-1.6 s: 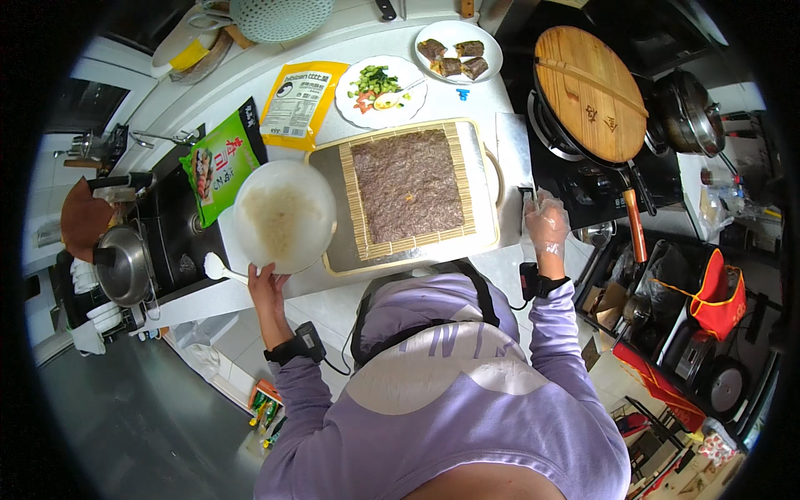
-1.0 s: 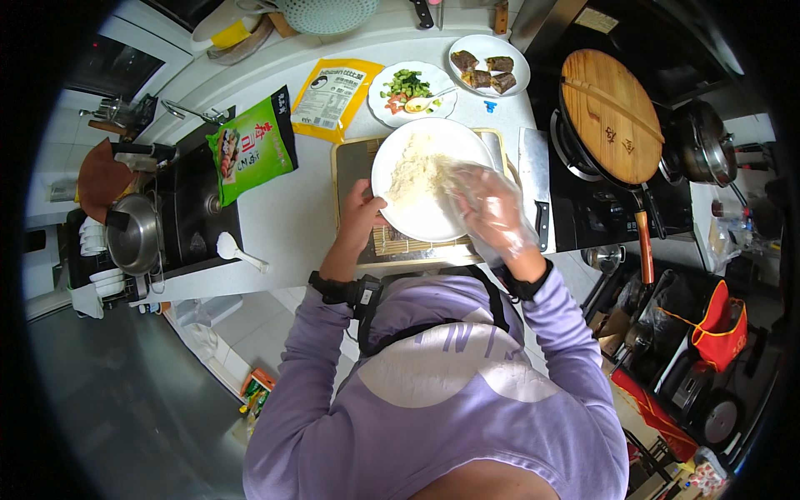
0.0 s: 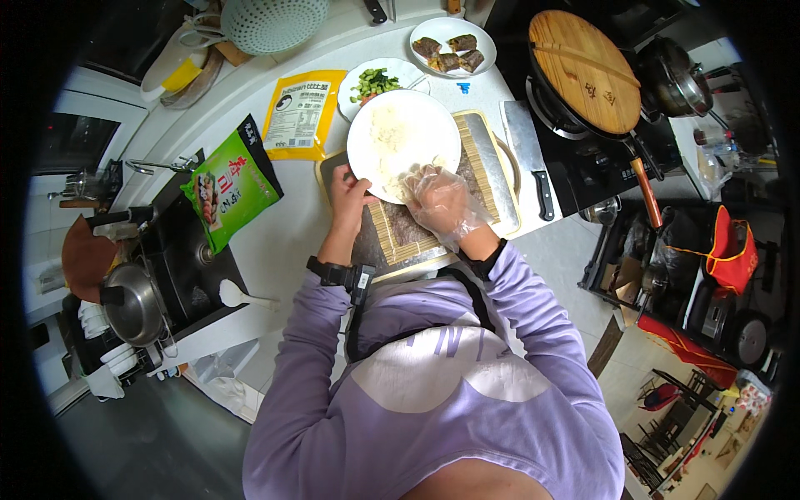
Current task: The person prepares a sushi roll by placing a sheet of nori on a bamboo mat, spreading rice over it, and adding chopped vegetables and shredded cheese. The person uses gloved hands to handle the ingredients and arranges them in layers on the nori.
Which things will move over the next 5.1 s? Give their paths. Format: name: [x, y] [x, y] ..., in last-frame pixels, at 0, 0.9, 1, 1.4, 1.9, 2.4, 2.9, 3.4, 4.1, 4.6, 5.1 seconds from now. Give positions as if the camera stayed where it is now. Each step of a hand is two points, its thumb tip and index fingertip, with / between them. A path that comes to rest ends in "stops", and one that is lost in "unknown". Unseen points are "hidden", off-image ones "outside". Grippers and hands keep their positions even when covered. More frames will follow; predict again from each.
plain white deep plate: [404, 146] [409, 136] [412, 136] [413, 133] [410, 126] [381, 117] [350, 133] [347, 140] [357, 144] [377, 146] [414, 152]
cooked white rice: [395, 156] [404, 153] [403, 153] [410, 172] [420, 202] [425, 193] [434, 185] [423, 192] [429, 191] [429, 197] [439, 193]
left hand: [368, 180]/[357, 165] [373, 171]/[361, 153] [376, 170]/[364, 153] [376, 167]/[364, 150] [371, 162]/[358, 145] [348, 159]/[336, 145] [322, 180]/[309, 166] [319, 188]/[307, 174] [324, 191]/[314, 176] [346, 192]/[336, 165] [377, 194]/[370, 168]
right hand: [414, 196]/[413, 182] [434, 173]/[437, 165] [425, 176]/[425, 162] [414, 197]/[407, 185] [413, 176]/[418, 158] [442, 201]/[440, 185] [419, 231]/[409, 209] [445, 204]/[441, 192] [463, 177]/[461, 175] [460, 187]/[456, 175] [402, 210]/[387, 184]

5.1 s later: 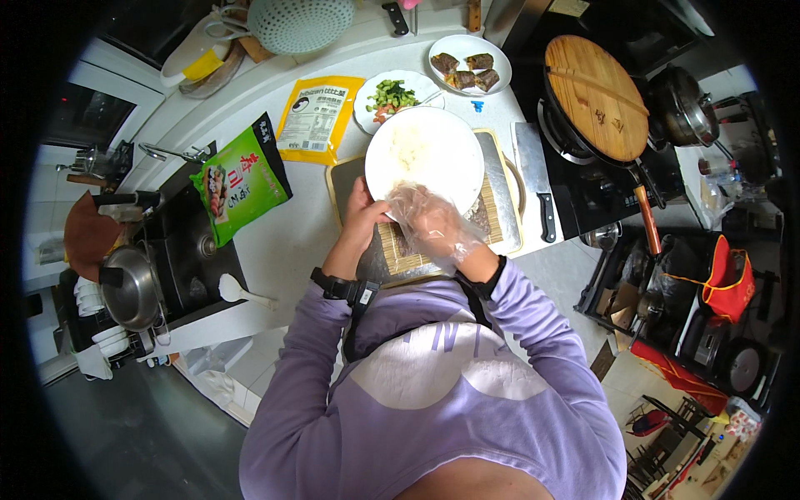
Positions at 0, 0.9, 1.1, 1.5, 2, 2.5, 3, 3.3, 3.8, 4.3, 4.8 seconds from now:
plain white deep plate: [425, 165] [413, 153] [407, 151] [403, 142] [359, 138] [290, 209] [260, 244] [269, 237] stops
cooked white rice: [445, 208] [464, 203] [420, 217] [417, 217] [441, 198] [423, 207] [424, 207] [430, 205] [429, 207] [443, 199] [423, 207]
left hand: [386, 203]/[381, 177] [379, 192]/[372, 167] [374, 191]/[366, 164] [373, 181]/[363, 157] [335, 187]/[321, 159] [283, 257]/[271, 236] [272, 282]/[260, 271] [277, 278]/[265, 266] [279, 273]/[268, 261] [278, 276]/[272, 269] [270, 289]/[267, 285]
right hand: [409, 221]/[397, 195] [418, 219]/[408, 204] [426, 195]/[425, 185] [424, 213]/[422, 203] [422, 235]/[416, 225] [440, 197]/[444, 195] [454, 210]/[452, 205] [447, 234]/[441, 227] [462, 214]/[461, 208] [387, 204]/[379, 199] [454, 197]/[454, 191]

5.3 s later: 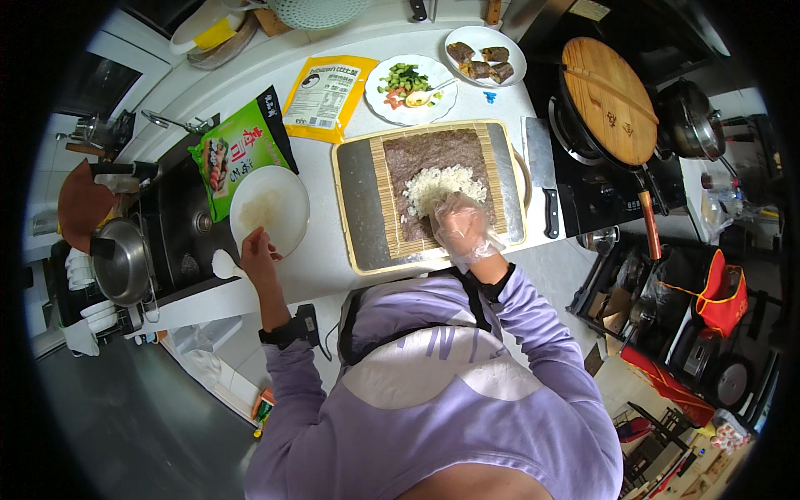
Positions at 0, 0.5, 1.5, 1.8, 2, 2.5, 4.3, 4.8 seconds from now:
plain white deep plate: [270, 212] [270, 212] [271, 207] [353, 184] [412, 191] [412, 160] [405, 151] [412, 146]
cooked white rice: [439, 186] [433, 191] [448, 191] [448, 191] [427, 169] [424, 176] [426, 192] [427, 199]
left hand: [263, 235]/[262, 230] [271, 240]/[270, 234] [258, 250]/[256, 245] [296, 191]/[300, 181] [360, 164]/[359, 158] [366, 142]/[362, 133] [356, 141]/[351, 128] [363, 133]/[359, 122]
right hand: [434, 213]/[434, 210] [447, 211]/[445, 201] [478, 210]/[476, 204] [500, 192]/[502, 184] [447, 192]/[451, 161] [430, 188]/[415, 163] [418, 184]/[417, 171] [418, 195]/[417, 187]

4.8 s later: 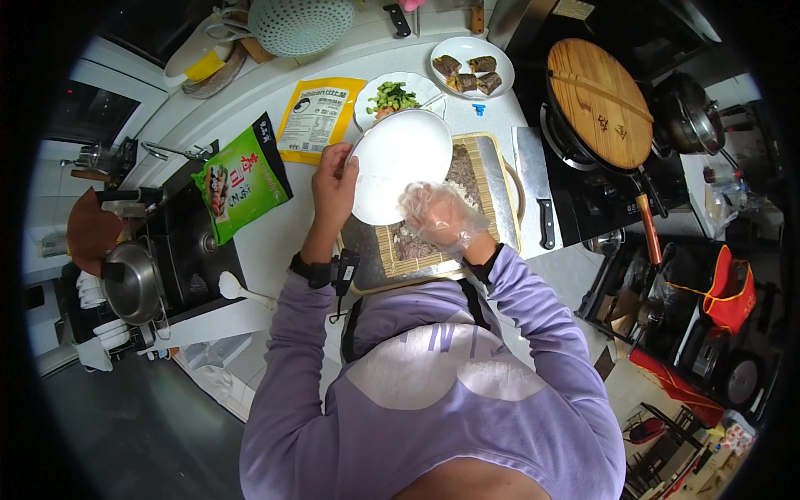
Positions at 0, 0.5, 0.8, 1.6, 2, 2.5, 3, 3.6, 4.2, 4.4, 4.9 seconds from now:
plain white deep plate: [400, 167] [396, 165] [396, 155] [419, 161] [410, 156] [328, 167] [261, 243] stops
cooked white rice: [419, 219] [423, 222] [412, 220] [433, 209] [414, 213] [427, 211] stops
left hand: [351, 158]/[347, 148] [347, 159]/[341, 148] [343, 155]/[336, 145] [370, 159]/[362, 150] [359, 158]/[354, 150] [276, 193]/[281, 188] [246, 281]/[249, 272] [255, 283]/[259, 273] [262, 279]/[268, 277] [264, 279]/[268, 278] [272, 278]/[262, 277]
right hand: [411, 215]/[409, 206] [425, 173]/[422, 169] [417, 202]/[416, 192] [403, 214]/[401, 200] [413, 217]/[418, 206] [461, 208]/[460, 202] [427, 238]/[415, 223] [467, 206]/[461, 194] [460, 212]/[456, 205] [460, 209]/[456, 204] [440, 247]/[432, 237]

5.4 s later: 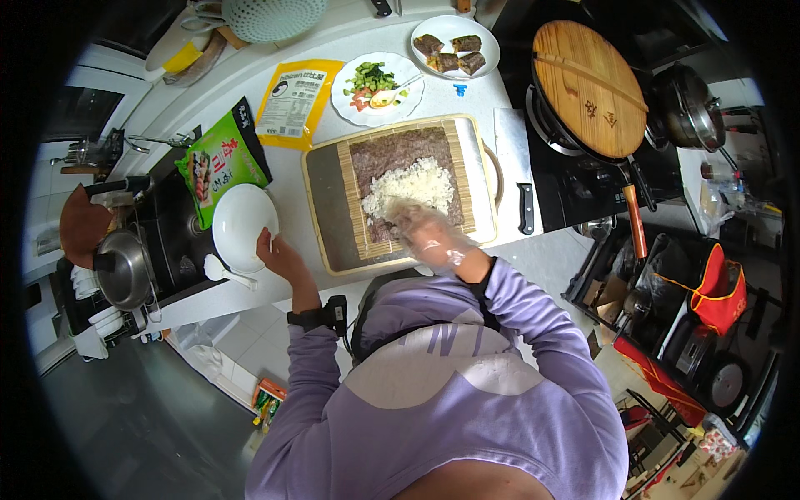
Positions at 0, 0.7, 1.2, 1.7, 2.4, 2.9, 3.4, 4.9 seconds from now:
left hand: [276, 238]/[265, 230] [296, 226]/[289, 217] [298, 227]/[295, 220] [366, 226]/[368, 223] [363, 221]/[366, 217] [366, 206]/[366, 199] [359, 200]/[363, 195] [381, 237]/[382, 231]
right hand: [408, 236]/[395, 217] [454, 211]/[453, 199] [420, 219]/[412, 210] [393, 221]/[394, 211] [386, 207]/[384, 203] [375, 183]/[388, 180] [377, 213]/[366, 204] [443, 191]/[440, 185]

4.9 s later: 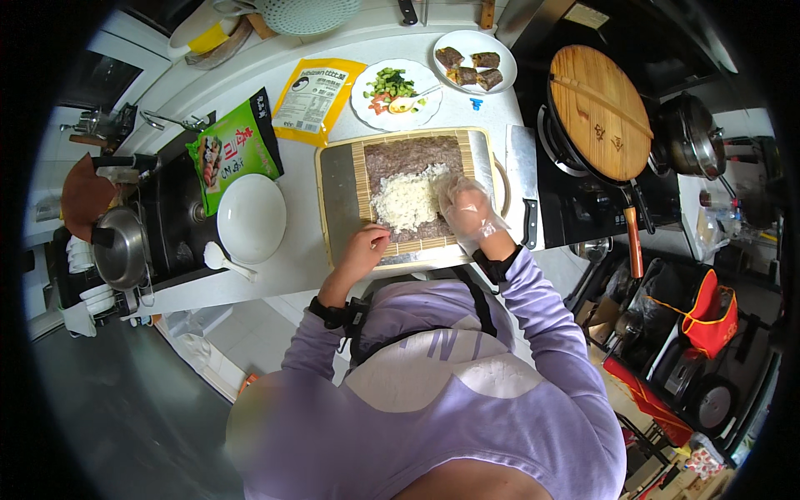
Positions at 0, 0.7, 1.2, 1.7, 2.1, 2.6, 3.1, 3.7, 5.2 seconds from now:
scalloped white plate of chopped vegetables: [396, 95] [396, 95] [396, 95] [396, 95] [396, 95] [396, 95] [396, 95] [394, 98] [421, 169]
small spoon: [410, 101] [410, 101] [410, 101] [410, 101] [410, 101] [410, 101] [410, 101] [412, 105] [432, 165]
left hand: [387, 240]/[388, 234] [386, 238]/[388, 233] [384, 239]/[386, 233] [386, 239]/[387, 233] [386, 240]/[387, 233] [368, 211]/[372, 207] [352, 121]/[354, 119] [358, 116]/[359, 111] [382, 185]/[388, 179]
right hand: [451, 200]/[449, 194] [460, 189]/[459, 184] [451, 226]/[440, 210] [429, 224]/[419, 218] [453, 209]/[442, 199] [436, 209]/[436, 206] [480, 207]/[477, 198] [495, 184]/[492, 167] [465, 183]/[461, 171]

